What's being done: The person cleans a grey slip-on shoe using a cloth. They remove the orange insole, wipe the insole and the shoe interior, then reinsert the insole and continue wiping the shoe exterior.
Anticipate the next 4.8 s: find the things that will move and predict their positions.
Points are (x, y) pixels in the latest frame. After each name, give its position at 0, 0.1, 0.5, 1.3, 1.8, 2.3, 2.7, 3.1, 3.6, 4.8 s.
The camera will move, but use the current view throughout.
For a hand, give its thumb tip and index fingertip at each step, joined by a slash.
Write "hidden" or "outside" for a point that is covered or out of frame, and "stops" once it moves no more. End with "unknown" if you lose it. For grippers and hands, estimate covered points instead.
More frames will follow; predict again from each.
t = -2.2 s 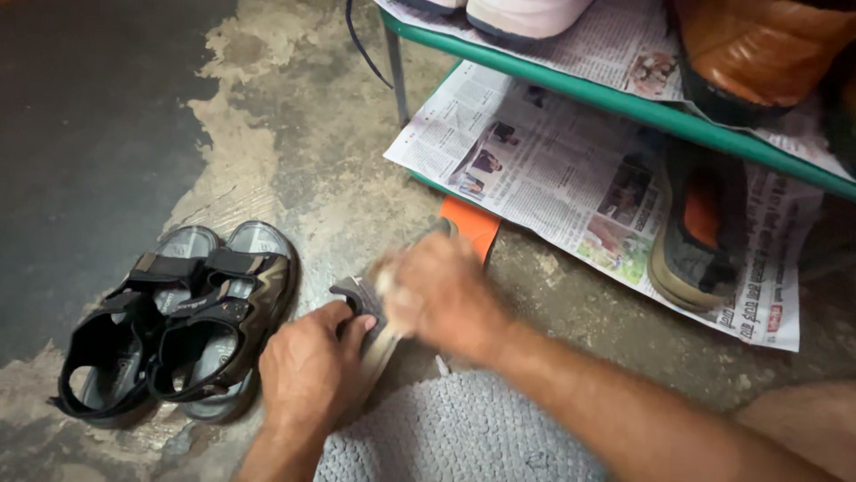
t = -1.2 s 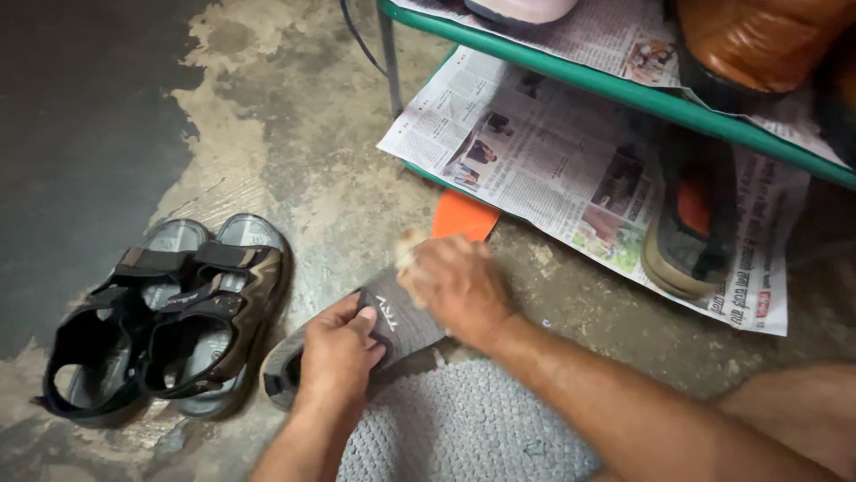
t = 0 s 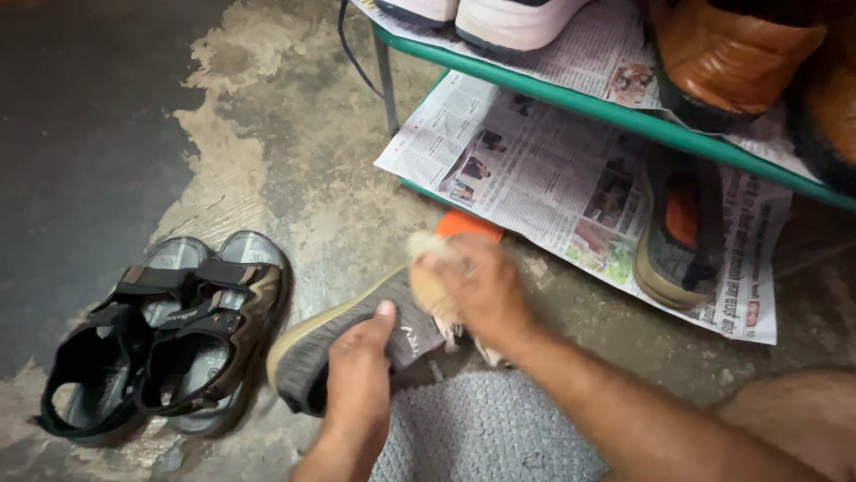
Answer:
grey slip-on shoe: (368, 328) (369, 324) (375, 328) (373, 331) (414, 400) (378, 380) (346, 352) (370, 390) (359, 355) (328, 307)
beige cloth: (439, 284) (386, 282) (389, 284) (451, 324) (329, 211) (308, 265) (275, 278) (402, 341) (323, 425) (347, 291)
left hand: (384, 303)/(403, 330) (392, 311)/(408, 338) (435, 337)/(432, 345) (296, 272)/(310, 299) (317, 276)/(370, 262) (268, 269)/(347, 226) (277, 267)/(336, 237) (303, 268)/(350, 245) (318, 278)/(337, 285) (253, 303)/(265, 301)
right hand: (430, 259)/(426, 251) (392, 303)/(392, 290) (399, 308)/(389, 295) (421, 329)/(423, 291) (314, 225)/(317, 188) (353, 324)/(312, 269) (283, 350)/(275, 276) (327, 238)/(349, 229) (288, 400)/(313, 356) (315, 266)/(340, 253)

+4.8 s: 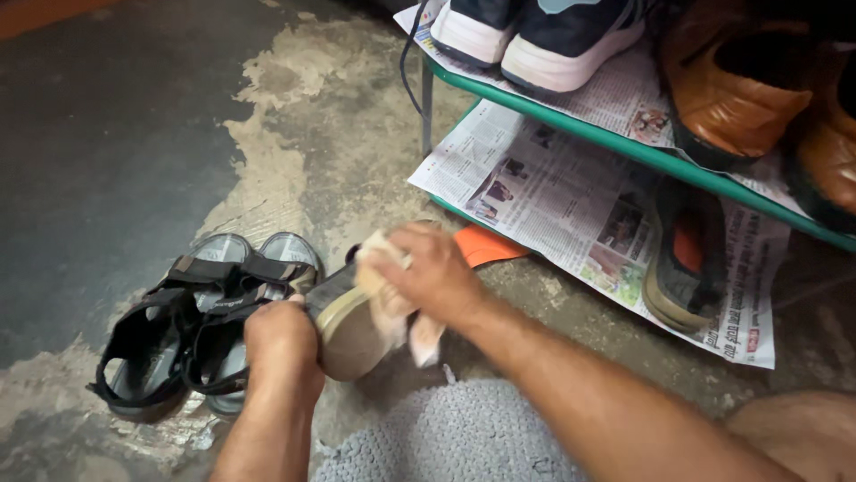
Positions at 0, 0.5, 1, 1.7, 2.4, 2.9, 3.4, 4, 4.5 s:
grey slip-on shoe: (364, 305) (398, 334) (412, 330) (415, 328) (421, 323) (417, 332) (430, 307) (419, 321) (409, 325)
beige cloth: (391, 288) (414, 263) (436, 282) (415, 299) (450, 251) (415, 295) (401, 355) (476, 268) (461, 282)
left hand: (301, 295)/(308, 295) (382, 316)/(389, 304) (389, 322)/(389, 308) (389, 320)/(386, 316) (391, 321)/(391, 313) (370, 317)/(378, 320) (367, 310)/(374, 315) (423, 353)/(390, 350) (394, 331)/(397, 341)
right hand: (366, 264)/(386, 255) (390, 210)/(397, 209) (423, 274)/(431, 245) (437, 325)/(421, 301) (444, 259)/(443, 233) (423, 325)/(415, 297) (413, 401)/(405, 373) (488, 283)/(471, 247) (472, 294)/(449, 269)

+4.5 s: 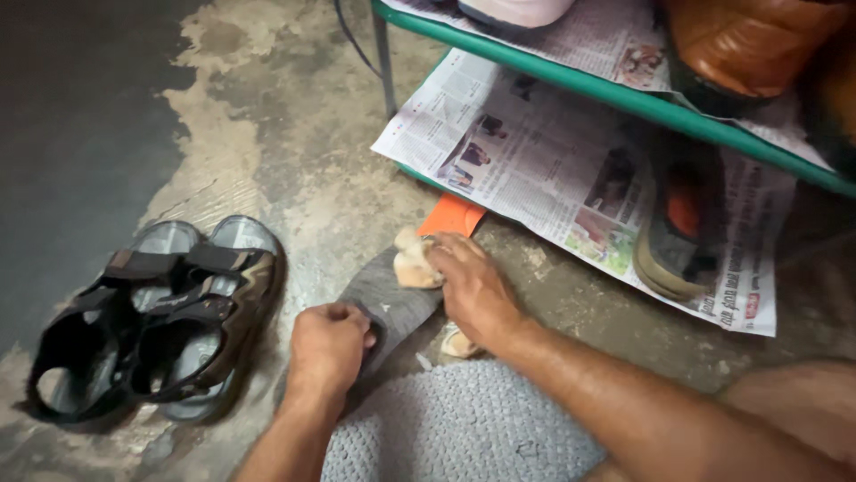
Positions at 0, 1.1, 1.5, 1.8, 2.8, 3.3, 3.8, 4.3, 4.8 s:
grey slip-on shoe: (368, 321) (365, 333) (382, 349) (376, 352) (364, 314) (361, 302) stops
beige cloth: (423, 270) (444, 279) (393, 309) (424, 263) (544, 331) stops
orange insole: (452, 218) (452, 218) (452, 218) (452, 218) (445, 230) (436, 226) (394, 260) (382, 256) (426, 253)
left hand: (362, 323)/(366, 333) (345, 351)/(337, 290) (354, 334)/(347, 321) (347, 339)/(348, 309) (339, 312)/(315, 283) (338, 249)/(342, 248) (434, 311)/(444, 247) (359, 250)/(405, 242) (438, 257)/(433, 215)
right hand: (444, 278)/(416, 251) (468, 278)/(449, 262) (409, 333)/(359, 323) (443, 286)/(430, 263) (435, 274)/(432, 243) (441, 221)/(443, 220) (391, 288)/(375, 230) (405, 287)/(391, 227) (436, 208)/(422, 191)

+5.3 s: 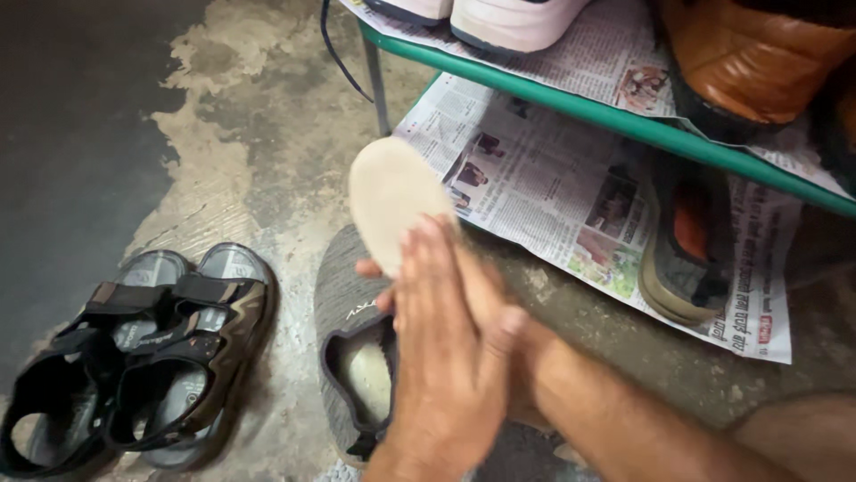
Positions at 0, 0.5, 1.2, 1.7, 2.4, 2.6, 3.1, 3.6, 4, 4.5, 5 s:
grey slip-on shoe: (358, 337) (358, 337) (358, 337) (358, 337) (363, 328) (359, 314) (359, 309) (363, 308) (364, 307) (373, 300) (271, 146)
orange insole: (428, 261) (429, 259) (351, 307) (407, 286) (460, 347) (458, 386) (450, 389) (431, 386) (424, 368) (501, 285) (513, 367)
left hand: (511, 309)/(430, 235) (285, 242)/(324, 232) (297, 248)/(313, 227) (336, 272)/(333, 247) (327, 301)/(319, 307) (342, 299)/(329, 302) (345, 293)/(328, 305) (342, 309)/(326, 298) (345, 310)/(338, 295) (367, 313)/(328, 312) (307, 266)/(285, 250)
right hand: (441, 235)/(402, 225) (390, 277)/(391, 257) (376, 334)/(386, 314) (397, 299)/(403, 271) (450, 334)/(442, 310) (458, 373)/(481, 394) (440, 381)/(474, 389) (419, 356)/(446, 366) (413, 339)/(444, 347) (508, 279)/(528, 288) (415, 270)/(435, 224)

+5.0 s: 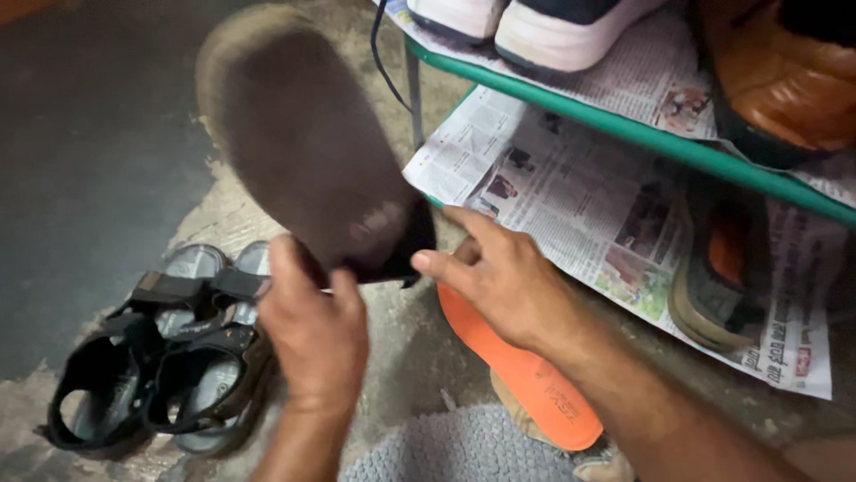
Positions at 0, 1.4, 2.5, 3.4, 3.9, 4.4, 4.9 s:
grey slip-on shoe: (321, 154) (362, 320) (420, 188) (488, 314) (364, 275) (390, 301) (378, 238)
orange insole: (515, 364) (515, 364) (515, 364) (515, 364) (493, 337) (520, 293) (394, 333)
left hand: (336, 267)/(316, 251) (358, 279)/(339, 244) (281, 266)/(341, 262) (378, 308)/(382, 221) (346, 286)/(353, 333) (369, 304)/(339, 337) (321, 254)/(351, 234)
right hand: (439, 276)/(460, 232) (430, 271)/(413, 250) (404, 317)/(453, 167) (497, 224)/(463, 264) (447, 355)/(470, 279) (462, 269)/(495, 247) (385, 361)/(407, 316)

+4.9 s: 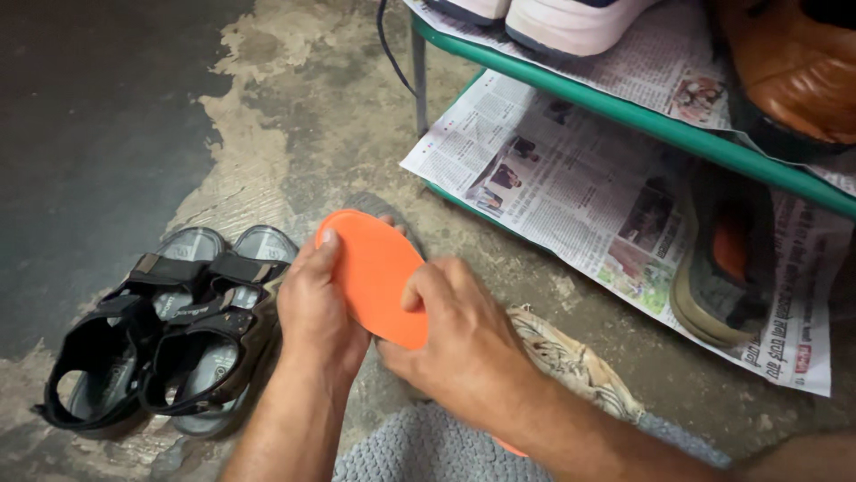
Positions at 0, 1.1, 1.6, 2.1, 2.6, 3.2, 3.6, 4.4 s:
grey slip-on shoe: (385, 221) (395, 287) (414, 298) (423, 297) (425, 297) (423, 297) (424, 290) (420, 288)
orange insole: (408, 315) (518, 380) (501, 364) (464, 326) (449, 314) (453, 328) (448, 318) (461, 321)
left hand: (327, 236)/(357, 217) (385, 285)/(359, 259) (410, 285)/(404, 273) (423, 294)/(414, 289) (421, 293)/(412, 285) (416, 289)/(408, 281) (409, 287)/(404, 276) (452, 345)/(422, 309)
right hand: (391, 346)/(415, 301) (461, 347)/(455, 335) (459, 325)/(453, 325) (455, 332)/(457, 312) (447, 335)/(457, 308) (444, 304)/(429, 291) (458, 303)/(431, 288) (496, 356)/(440, 288)

